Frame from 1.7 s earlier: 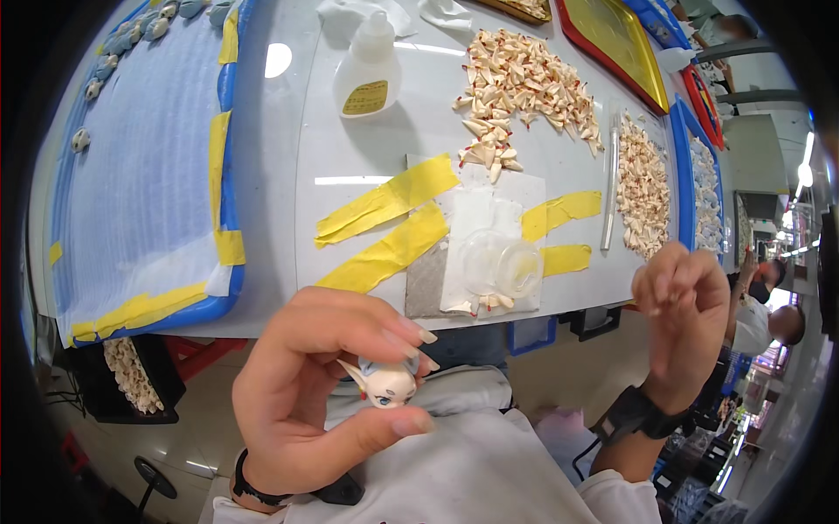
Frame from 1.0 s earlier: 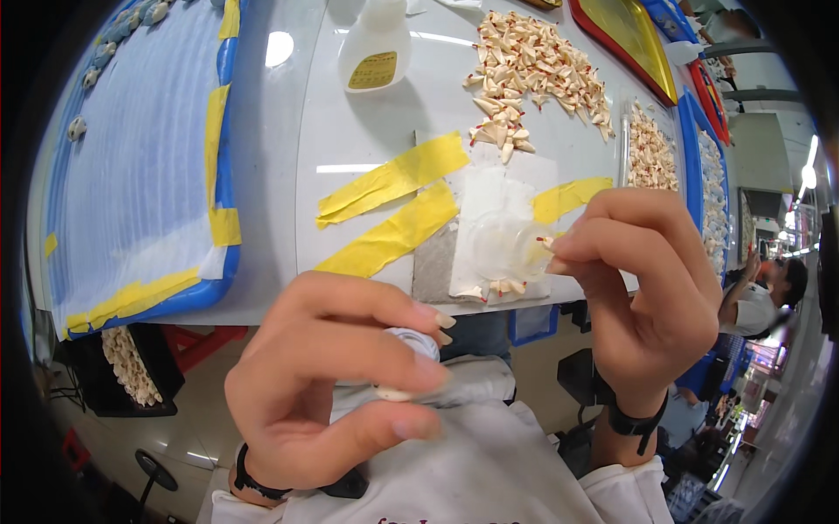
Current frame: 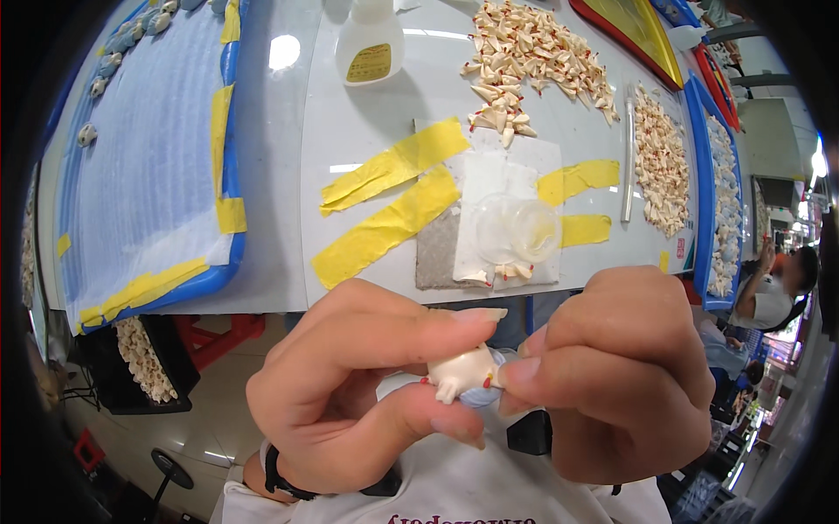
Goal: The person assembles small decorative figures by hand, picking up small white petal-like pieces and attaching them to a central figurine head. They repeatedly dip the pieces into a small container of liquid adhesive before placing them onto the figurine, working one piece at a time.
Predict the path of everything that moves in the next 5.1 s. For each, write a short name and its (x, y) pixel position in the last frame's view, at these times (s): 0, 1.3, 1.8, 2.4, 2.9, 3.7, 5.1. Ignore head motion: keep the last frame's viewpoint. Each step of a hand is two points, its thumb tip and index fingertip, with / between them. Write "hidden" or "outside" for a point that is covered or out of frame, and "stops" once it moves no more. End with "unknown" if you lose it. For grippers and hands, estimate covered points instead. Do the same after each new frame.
blue-haired figurine head: (88, 135) (88, 135) (82, 182) (88, 259) (344, 385) (445, 342) (407, 342)
small pointed cream ear piece: hidden hidden hidden hidden (627, 226) (544, 394) (428, 359)
right hand: (529, 355)/(521, 371) (671, 193)/(672, 180) (720, 212)/(725, 211) (712, 216)/(722, 208) (635, 231)/(653, 208) (521, 400)/(593, 363) (567, 114)/(573, 104)

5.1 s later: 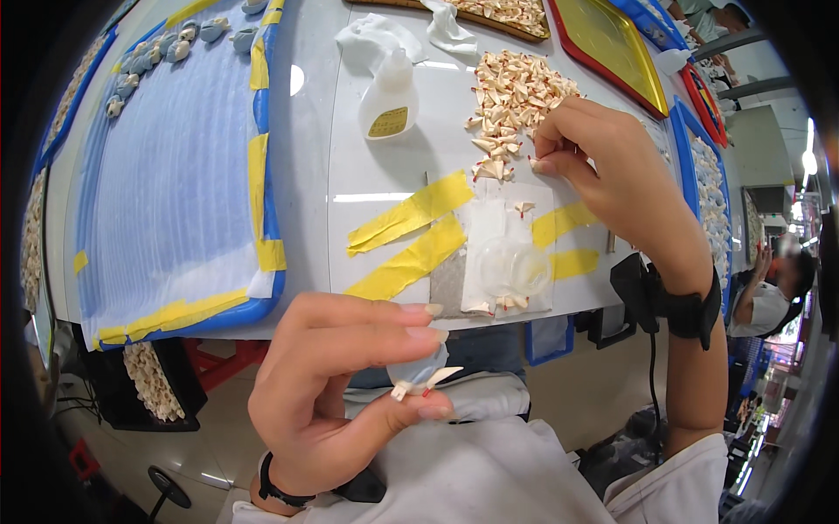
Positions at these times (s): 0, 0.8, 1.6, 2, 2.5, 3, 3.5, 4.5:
blue-haired figurine head: (417, 365) (419, 373) (449, 344) (459, 373) (454, 382) (535, 361) (728, 248) hidden
small pointed cream ear piece: (439, 377) (438, 383) (431, 376) (426, 371) (426, 392) hidden hidden hidden
small pointed cream ear piece: (535, 162) (597, 255) (550, 269) (536, 381) (482, 377) hidden hidden hidden
left hand: (439, 404)/(416, 334) (465, 428)/(411, 337) (477, 440)/(428, 352) (493, 436)/(439, 318) (487, 440)/(424, 344) (523, 390)/(534, 362) (150, 337)/(126, 282) (160, 63)/(158, 53)
right hand: (555, 158)/(560, 148) (604, 254)/(617, 239) (575, 275)/(587, 264) (539, 384)/(569, 366) (494, 374)/(513, 375) (556, 382)/(578, 299) (724, 261)/(730, 231) (700, 209)/(694, 204)

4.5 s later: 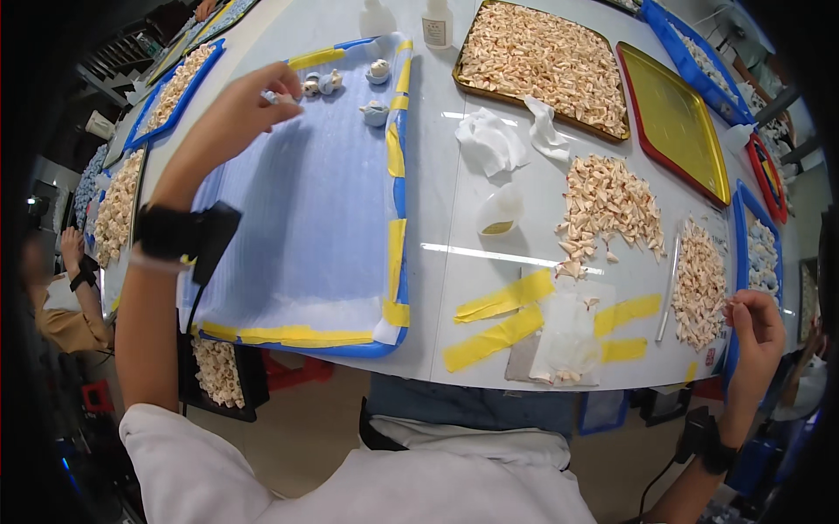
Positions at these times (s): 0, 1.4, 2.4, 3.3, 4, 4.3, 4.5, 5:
blue-haired figurine head: (277, 96) (489, 393) (529, 424) (497, 410) (498, 408) (509, 426) (504, 423) (534, 411)
small pointed cream ear piece: hidden (632, 345) (566, 446) (502, 423) (494, 420) (496, 425) (483, 417) (511, 409)
small pointed cream ear piece: hidden hidden hidden hidden (695, 280) (598, 351) (600, 351) (584, 418)
left hand: (297, 109)/(294, 97) (504, 427)/(492, 366) (533, 455)/(537, 405) (518, 453)/(493, 389) (524, 448)/(500, 384) (517, 458)/(513, 404) (518, 474)/(506, 406) (542, 458)/(527, 383)
right hand: (743, 303)/(739, 298) (635, 349)/(651, 334) (543, 453)/(590, 434) (699, 292)/(703, 275) (710, 272)/(708, 265) (622, 352)/(624, 345) (625, 355)/(623, 351) (589, 419)/(606, 408)

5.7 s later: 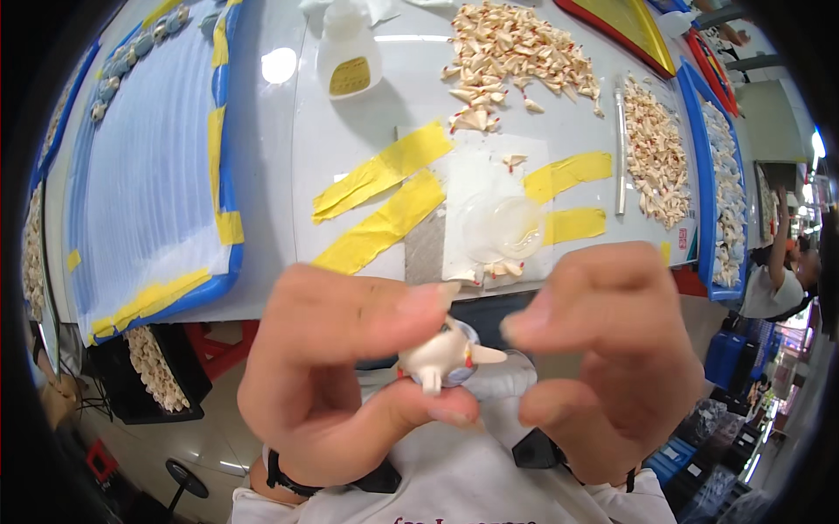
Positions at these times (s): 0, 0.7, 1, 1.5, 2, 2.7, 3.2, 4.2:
blue-haired figurine head: (439, 354) (743, 210) hidden hidden hidden hidden hidden hidden
blue-haired figurine head: hidden hidden hidden (171, 23) hidden (419, 404) (404, 369) (422, 346)
small pointed cream ear piece: hidden hidden hidden hidden hidden (688, 266) (685, 253) (670, 206)
left hand: (480, 433)/(407, 320) (203, 355)/(167, 295) (73, 282)/(69, 245) (164, 23)/(170, 4) unknown
right hand: (488, 401)/(534, 310) (740, 218)/(743, 190) (682, 189)/(685, 170) (694, 166)/(696, 164) (716, 167)/(708, 153) (699, 276)/(688, 243) (679, 238)/(681, 226) (698, 237)/(683, 193)

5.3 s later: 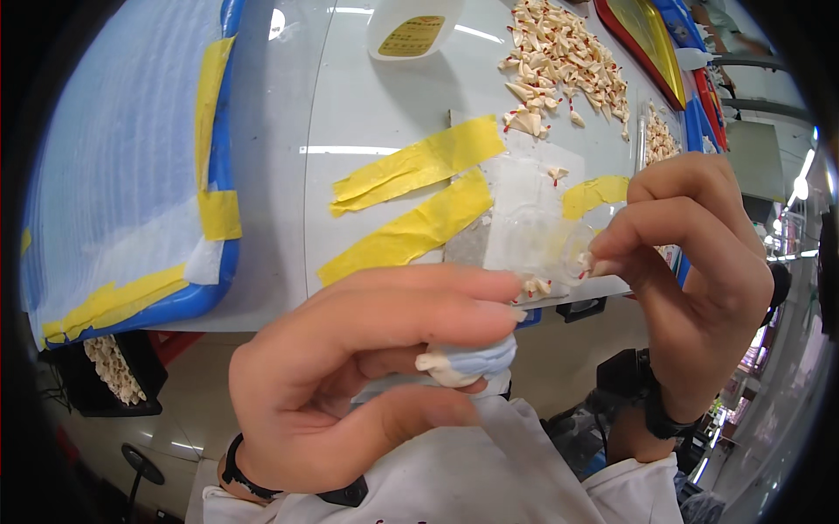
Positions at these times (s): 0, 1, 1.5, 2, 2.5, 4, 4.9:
blue-haired figurine head: (469, 359) (495, 388) (483, 363) (458, 375) (487, 379) (523, 383) (532, 397)
small pointed cream ear piece: (586, 263) (523, 394) (503, 381) (464, 377) (471, 378) (484, 375) hidden
small pointed cream ear piece: (577, 118) (577, 118) (577, 118) hidden hidden (621, 299) (556, 392)
left hand: (487, 420)/(472, 317) (501, 427)/(493, 360) (531, 442)/(461, 309) (534, 446)/(446, 286) (532, 450)/(455, 293) (560, 448)/(498, 317) (523, 448)/(532, 357)
right hand: (624, 260)/(632, 240) (536, 365)/(576, 376) (595, 133)/(592, 112) (713, 291)/(709, 265) (702, 297)/(690, 262) (595, 319)/(631, 304) (563, 463)/(582, 309)

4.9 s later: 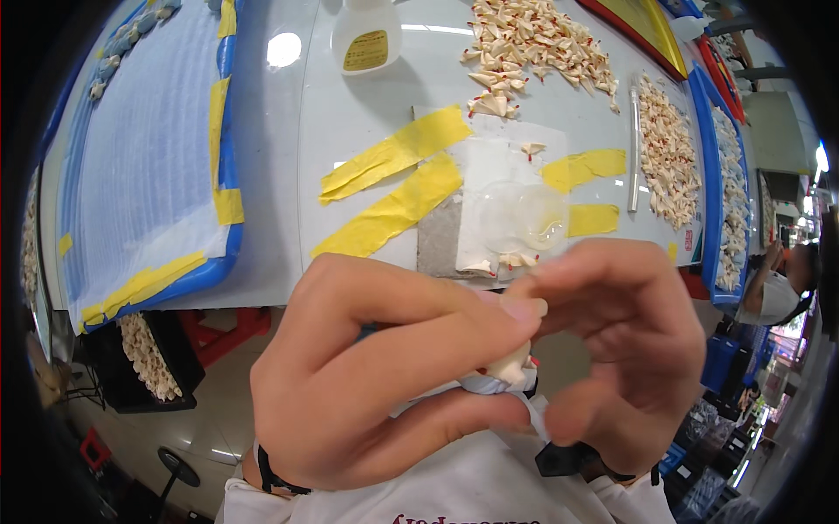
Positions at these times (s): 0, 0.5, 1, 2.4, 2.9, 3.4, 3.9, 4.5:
blue-haired figurine head: (505, 365) (766, 234) (748, 218) hidden hidden hidden hidden hidden
blue-haired figurine head: hidden hidden hidden (298, 384) (419, 328) (445, 320) (489, 372) (414, 321)
small pointed cream ear piece: hidden hidden hidden (731, 251) (611, 212) (557, 228) (518, 386) (443, 334)
left hand: (505, 426)/(492, 317) (132, 299)/(103, 224) unknown
right hand: (530, 437)/(555, 272) (785, 250)/(772, 205) (747, 227)/(752, 199) (733, 258)/(737, 240) (622, 218)/(637, 197) (596, 216)/(600, 192) (525, 359)/(559, 372) (625, 173)/(642, 123)

